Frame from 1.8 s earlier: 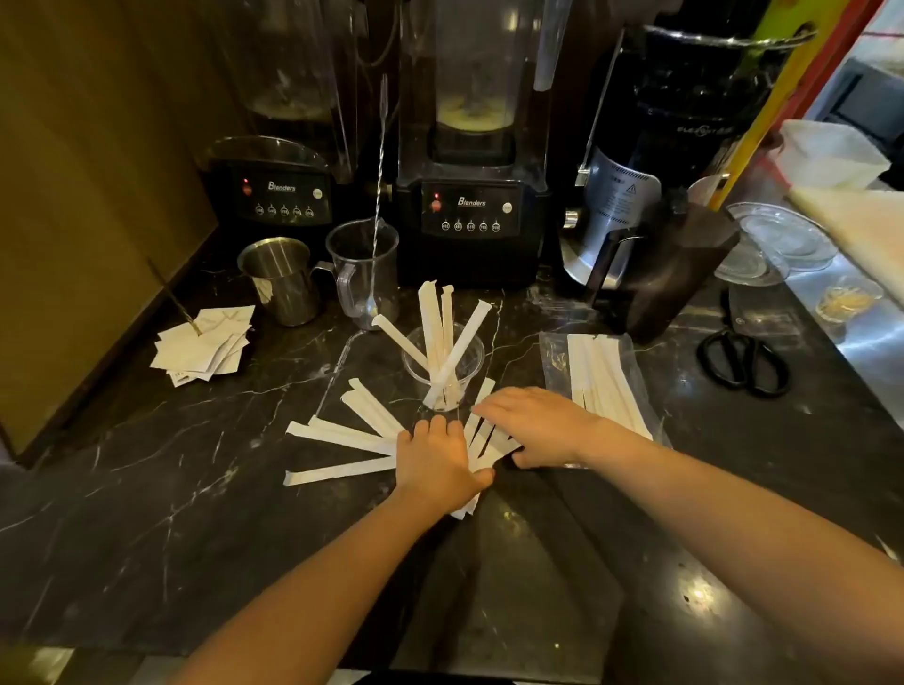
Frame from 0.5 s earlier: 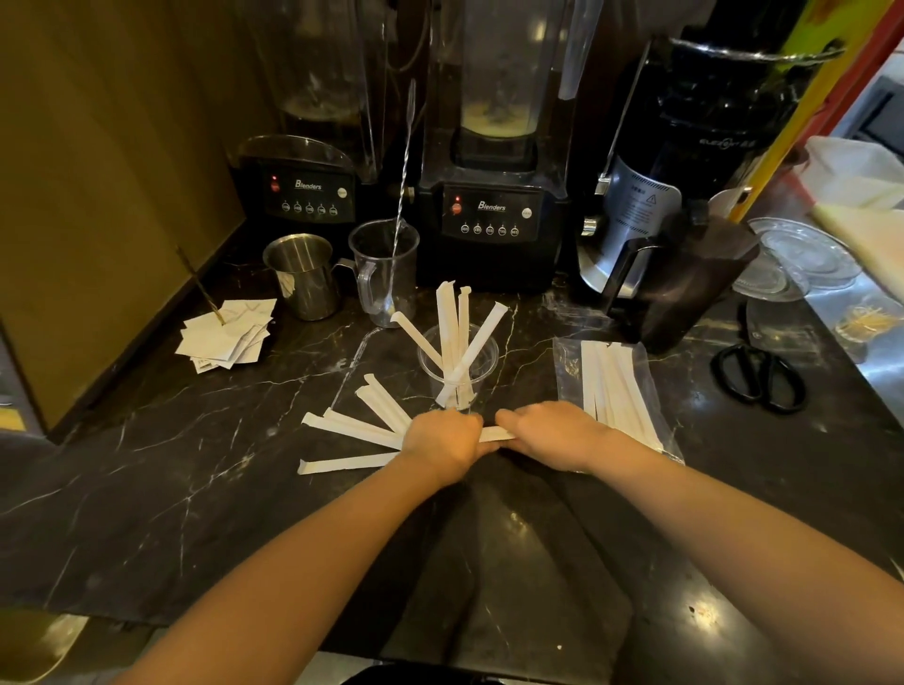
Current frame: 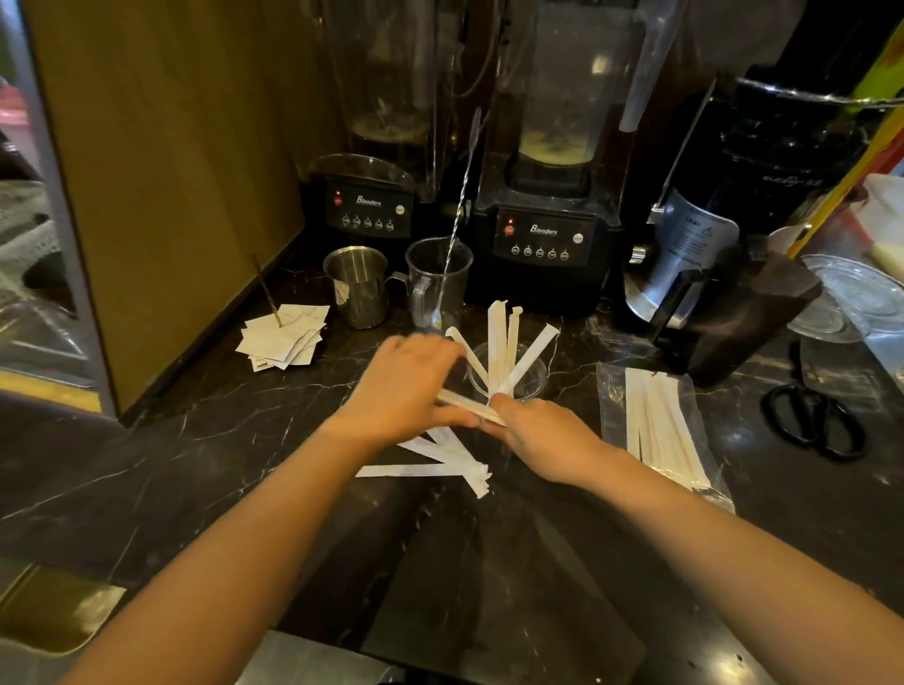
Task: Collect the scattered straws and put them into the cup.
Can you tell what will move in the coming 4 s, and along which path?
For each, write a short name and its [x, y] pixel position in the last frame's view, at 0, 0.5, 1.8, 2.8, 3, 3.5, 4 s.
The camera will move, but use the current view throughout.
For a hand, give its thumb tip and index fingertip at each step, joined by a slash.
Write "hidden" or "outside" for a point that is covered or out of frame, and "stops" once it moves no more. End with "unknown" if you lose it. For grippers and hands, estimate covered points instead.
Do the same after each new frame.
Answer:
bunch of paper-wrapped straws: [468, 405] [381, 366] [339, 423] [350, 398] [374, 388] [411, 369] [482, 299]
bunch of paper-wrapped straws: [435, 458] [435, 458] [407, 441] [430, 369] [413, 363] [426, 358] [496, 295]
left hand: [485, 413]/[471, 345] [394, 318]/[410, 326] [361, 354]/[353, 391] [373, 330]/[372, 362] [393, 313]/[417, 340] [441, 322]/[446, 336] [523, 262]/[533, 270]
right hand: [479, 420]/[483, 409] [372, 402]/[373, 428] [414, 470]/[438, 420] [422, 373]/[420, 367] [405, 371]/[394, 361] [416, 375]/[411, 366] [459, 339]/[457, 325]

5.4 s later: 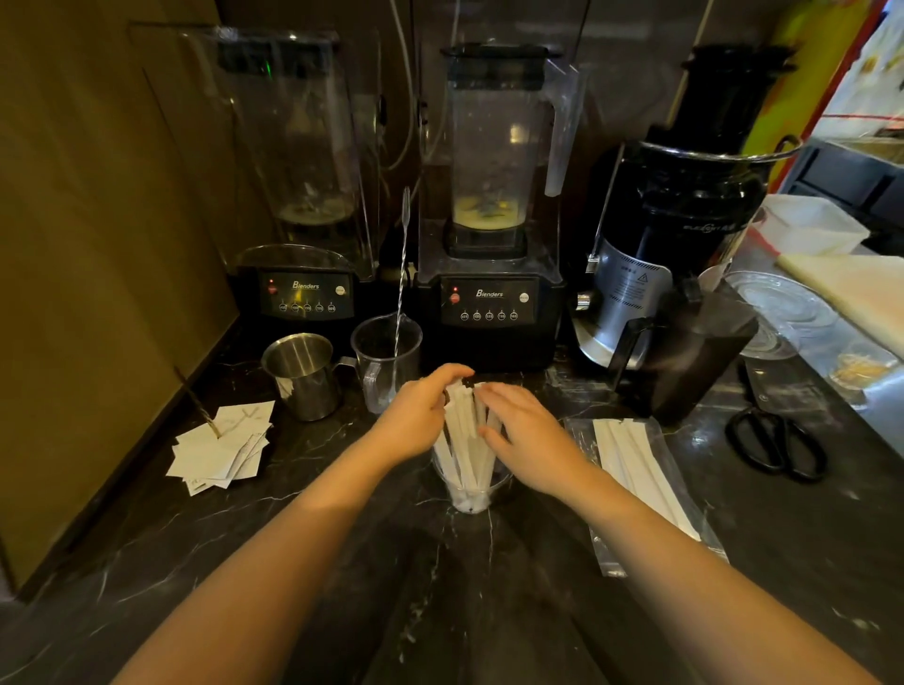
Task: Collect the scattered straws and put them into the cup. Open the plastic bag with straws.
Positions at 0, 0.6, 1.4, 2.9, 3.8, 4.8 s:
clear plastic zip bag: [643, 487] [643, 487] [643, 487] [641, 458] [637, 507] [638, 507]
pack-sized bundle of paper-wrapped straws: [640, 473] [640, 473] [640, 473] [618, 468] [627, 507] [629, 513]
left hand: [445, 395]/[471, 365] [521, 393]/[508, 327] [656, 565]/[637, 494] [669, 420]/[674, 431] [661, 406]/[666, 440] [654, 425]/[665, 445]
right hand: [477, 421]/[471, 373] [521, 423]/[547, 353] [684, 529]/[727, 486] [675, 419]/[670, 432] [628, 431]/[642, 434] [648, 429]/[645, 441]

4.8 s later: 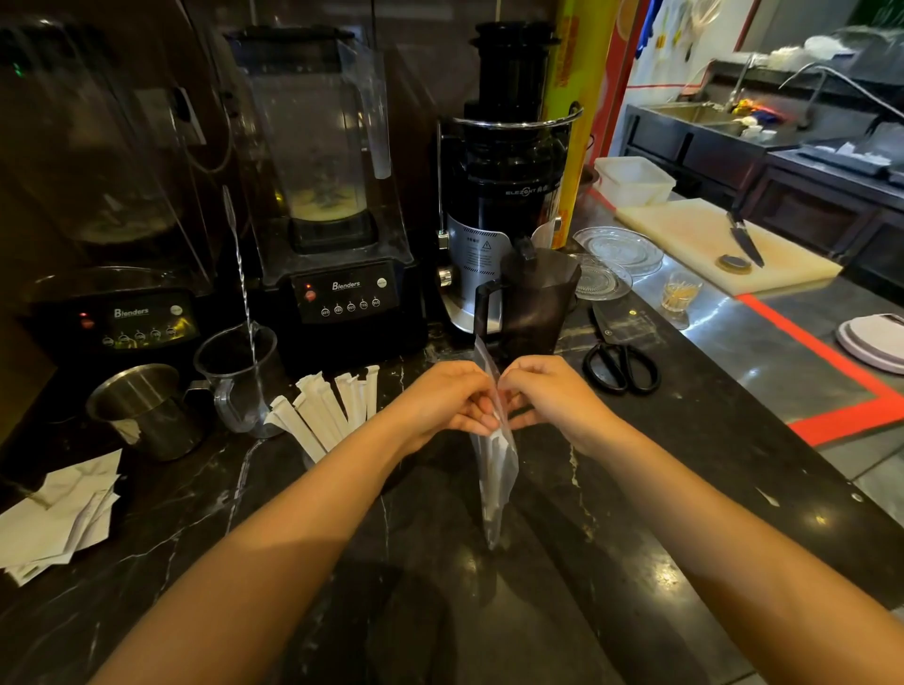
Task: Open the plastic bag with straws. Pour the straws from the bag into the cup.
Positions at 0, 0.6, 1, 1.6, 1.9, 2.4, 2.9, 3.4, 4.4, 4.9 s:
clear plastic zip bag: [494, 452] [498, 454] [492, 442] [491, 433] [495, 422] [494, 419] [487, 411] [509, 437] [357, 323] [324, 361]
pack-sized bundle of paper-wrapped straws: [496, 460] [498, 468] [491, 456] [489, 450] [490, 433] [496, 419] [482, 423] [503, 441] [360, 317] [335, 359]
left hand: [496, 376]/[506, 391] [501, 375]/[511, 394] [494, 370]/[505, 387] [491, 369]/[503, 388] [488, 374]/[505, 389] [445, 367]/[445, 385] [467, 343]/[465, 363] [530, 375]/[509, 393] [347, 319]/[356, 297] [317, 358]/[317, 321]
right hand: [491, 380]/[487, 392] [494, 383]/[494, 409] [492, 379]/[487, 397] [494, 374]/[486, 392] [512, 372]/[508, 388] [557, 373]/[560, 397] [565, 387]/[552, 409] [530, 395]/[479, 414] [349, 333]/[337, 292] [322, 357]/[306, 319]

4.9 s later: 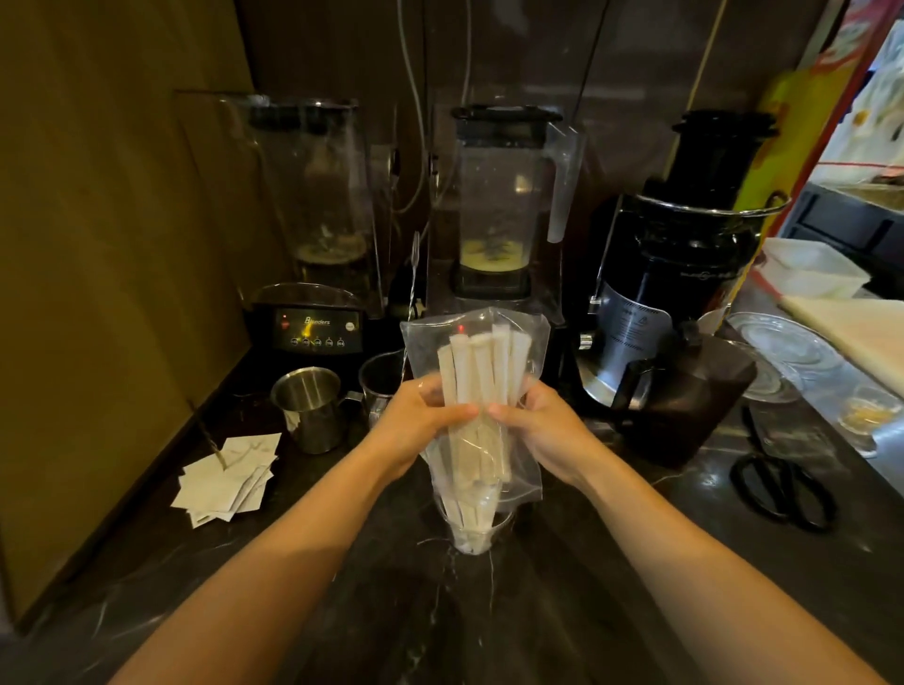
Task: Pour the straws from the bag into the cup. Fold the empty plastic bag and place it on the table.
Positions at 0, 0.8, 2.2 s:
clear plastic zip bag: [476, 407] [513, 339] [623, 534]
pack-sized bundle of paper-wrapped straws: [480, 405] [485, 451] [481, 454]
left hand: [476, 405]/[482, 370] [489, 322]/[511, 304] [586, 563]/[599, 517]
right hand: [480, 405]/[474, 366] [546, 346]/[524, 317] [674, 556]/[672, 553]

